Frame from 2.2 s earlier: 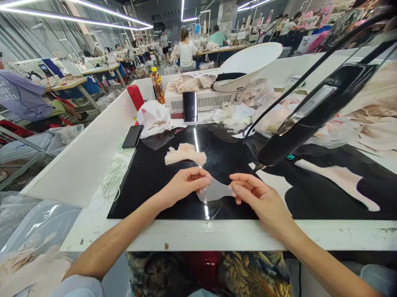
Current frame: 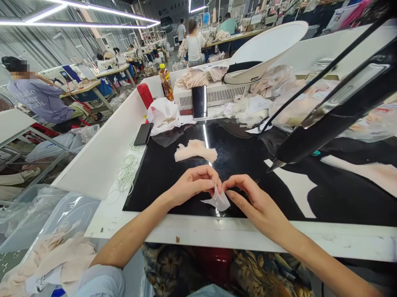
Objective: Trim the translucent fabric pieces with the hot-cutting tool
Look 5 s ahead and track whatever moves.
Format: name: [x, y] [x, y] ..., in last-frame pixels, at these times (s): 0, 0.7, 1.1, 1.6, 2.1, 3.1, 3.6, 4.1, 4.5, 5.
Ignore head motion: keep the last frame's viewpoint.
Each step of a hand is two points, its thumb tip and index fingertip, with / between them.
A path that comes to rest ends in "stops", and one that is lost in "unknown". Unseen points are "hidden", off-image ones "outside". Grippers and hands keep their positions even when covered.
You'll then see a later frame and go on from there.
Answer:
translucent fabric piece: [218, 200] [226, 184] [231, 183] [231, 182] [230, 182] [225, 180] stops
translucent fabric piece: hidden hidden hidden hidden [336, 157] [313, 167] [236, 198] [229, 188] stops
left hand: [219, 183]/[215, 186] [219, 188]/[223, 189] [219, 185]/[222, 184] [219, 187]/[222, 185] [219, 188]/[223, 186] [223, 191]/[230, 191] [233, 191]/[231, 193] [220, 174]/[214, 183] [218, 172]/[211, 180] [215, 168]/[207, 180]
right hand: [229, 191]/[224, 188] [236, 189]/[232, 190] [307, 178]/[299, 178] [327, 170]/[337, 161] [341, 163]/[349, 157] [320, 170]/[312, 172] [234, 190]/[229, 192] [251, 191]/[246, 192] [255, 194]/[262, 207] [262, 192]/[273, 209]

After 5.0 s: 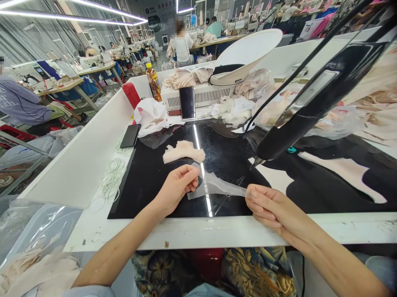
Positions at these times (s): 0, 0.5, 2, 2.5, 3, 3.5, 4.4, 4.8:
translucent fabric piece: [215, 186] [216, 181] [215, 199] [227, 195] [226, 192] [215, 198] [211, 184] [211, 184]
left hand: [202, 170]/[194, 181] [202, 172]/[197, 179] [221, 197]/[214, 196] [225, 199]/[221, 189] [222, 196]/[221, 191] [219, 187]/[217, 197] [207, 180]/[205, 174] [204, 182]/[202, 184]
right hand: [246, 190]/[256, 206] [246, 190]/[251, 198] [220, 206]/[217, 185] [231, 188]/[229, 190] [229, 195]/[225, 191] [272, 181]/[267, 171] [222, 184]/[215, 182] [218, 184]/[216, 180]

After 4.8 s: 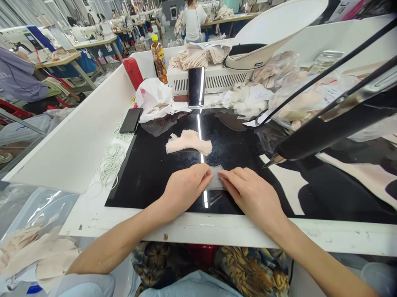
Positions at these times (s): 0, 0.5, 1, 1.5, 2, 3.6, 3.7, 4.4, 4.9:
translucent fabric piece: [215, 178] [215, 179] [215, 179] [217, 172] [219, 172] [226, 186] stops
translucent fabric piece: [215, 179] [215, 179] [215, 180] [217, 172] [218, 172] [226, 186] stops
black hot-cutting tool: [341, 114] [341, 114] [341, 114] [341, 114] [341, 114] [357, 102] [359, 94] [305, 101] [305, 101]
left hand: [209, 176]/[205, 178] [209, 176]/[204, 178] [208, 177]/[202, 179] [223, 186]/[219, 184] [225, 189]/[220, 182] [225, 196]/[222, 186] [225, 196]/[222, 186] [225, 196]/[219, 184] [225, 196]/[219, 184]
right hand: [223, 180]/[221, 175] [222, 181]/[221, 176] [223, 180]/[221, 176] [222, 181]/[220, 177] [223, 180]/[220, 175] [318, 123]/[355, 71] [319, 106]/[344, 80] [254, 126]/[267, 113] [252, 127]/[268, 109]

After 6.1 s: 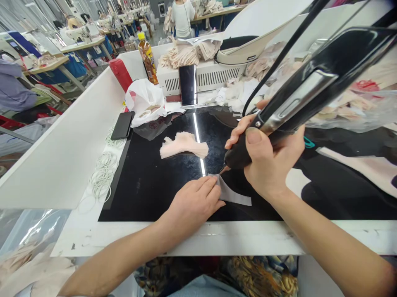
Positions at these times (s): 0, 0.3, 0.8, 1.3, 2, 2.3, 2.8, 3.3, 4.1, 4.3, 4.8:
translucent fabric piece: [226, 191] [226, 191] [225, 191] [225, 191] [225, 189] [226, 189] [227, 189] [227, 189] [227, 191] [219, 191] [207, 189]
translucent fabric piece: [226, 191] [226, 191] [225, 191] [225, 191] [225, 189] [226, 189] [227, 189] [227, 189] [227, 191] [219, 191] [207, 189]
black hot-cutting tool: [304, 95] [307, 92] [288, 99] [280, 99] [381, 112] outside outside outside outside [390, 138] [279, 139]
left hand: [225, 204]/[217, 190] [226, 204]/[217, 190] [225, 204]/[217, 191] [226, 204]/[217, 193] [223, 203]/[219, 189] [223, 203]/[221, 189] [223, 203]/[221, 187] [224, 203]/[222, 188] [219, 194]/[223, 181] [205, 181]/[211, 173] [194, 202]/[192, 195]
right hand: [242, 132]/[263, 114] [244, 131]/[264, 115] [235, 131]/[252, 114] [228, 131]/[245, 116] [279, 146]/[321, 125] [310, 162]/[351, 136] [311, 164]/[347, 136] [311, 157]/[351, 138] [324, 164]/[371, 145] [293, 170]/[326, 147] [227, 165]/[242, 137]

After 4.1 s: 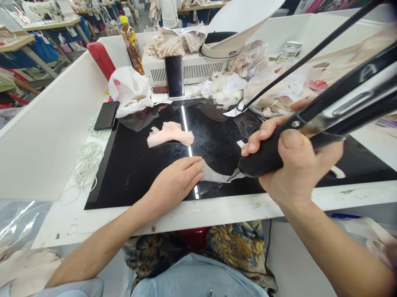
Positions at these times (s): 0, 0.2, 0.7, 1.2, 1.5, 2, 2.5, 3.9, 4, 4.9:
translucent fabric piece: [209, 172] [202, 173] [192, 173] [191, 179] stops
translucent fabric piece: [209, 172] [202, 173] [192, 173] [191, 179] stops
black hot-cutting tool: [329, 110] [303, 106] [239, 112] [219, 115] [215, 118] [207, 125] [209, 125] [207, 123] [212, 123] [213, 131]
left hand: [202, 176]/[206, 165] [190, 164]/[195, 158] [180, 186]/[179, 180] [180, 187]/[178, 184] [179, 186]/[178, 185] [178, 189]/[177, 185] [180, 186]/[178, 185] [176, 198]/[180, 189] [175, 199]/[179, 190] [171, 190]/[178, 184]
right hand: [271, 133]/[300, 117] [249, 137]/[272, 119] [202, 138]/[215, 115] [185, 139]/[203, 118] [179, 140]/[199, 120] [177, 149]/[193, 126] [178, 149]/[195, 126] [177, 146]/[189, 124] [181, 147]/[192, 123] [181, 150]/[200, 122]

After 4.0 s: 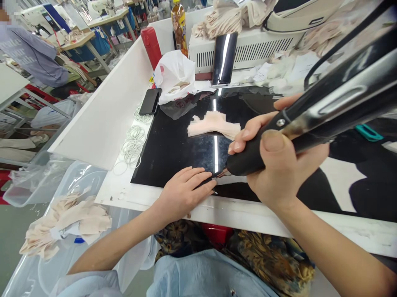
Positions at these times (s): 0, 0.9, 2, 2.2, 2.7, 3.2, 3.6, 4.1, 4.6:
translucent fabric piece: [228, 179] [229, 176] [242, 174] [241, 175] [241, 177] [234, 176] [231, 177] [239, 172] [228, 169]
translucent fabric piece: [228, 179] [229, 176] [242, 174] [241, 175] [241, 177] [234, 176] [231, 177] [239, 172] [228, 169]
black hot-cutting tool: [323, 107] [335, 117] [333, 98] [329, 99] [328, 111] [320, 126] [312, 139] [347, 128] outside
left hand: [210, 191]/[215, 183] [208, 182]/[215, 177] [230, 197]/[244, 161] [230, 196]/[243, 161] [229, 197]/[244, 161] [230, 198]/[243, 161] [229, 198]/[246, 163] [228, 194]/[231, 177] [213, 155]/[209, 159]
right hand: [256, 136]/[274, 107] [266, 140]/[293, 106] [274, 121]/[321, 79] [274, 124]/[320, 87] [273, 133]/[314, 92] [273, 150]/[306, 108] [270, 163]/[300, 113] [308, 147]/[348, 98] [325, 124]/[380, 80]

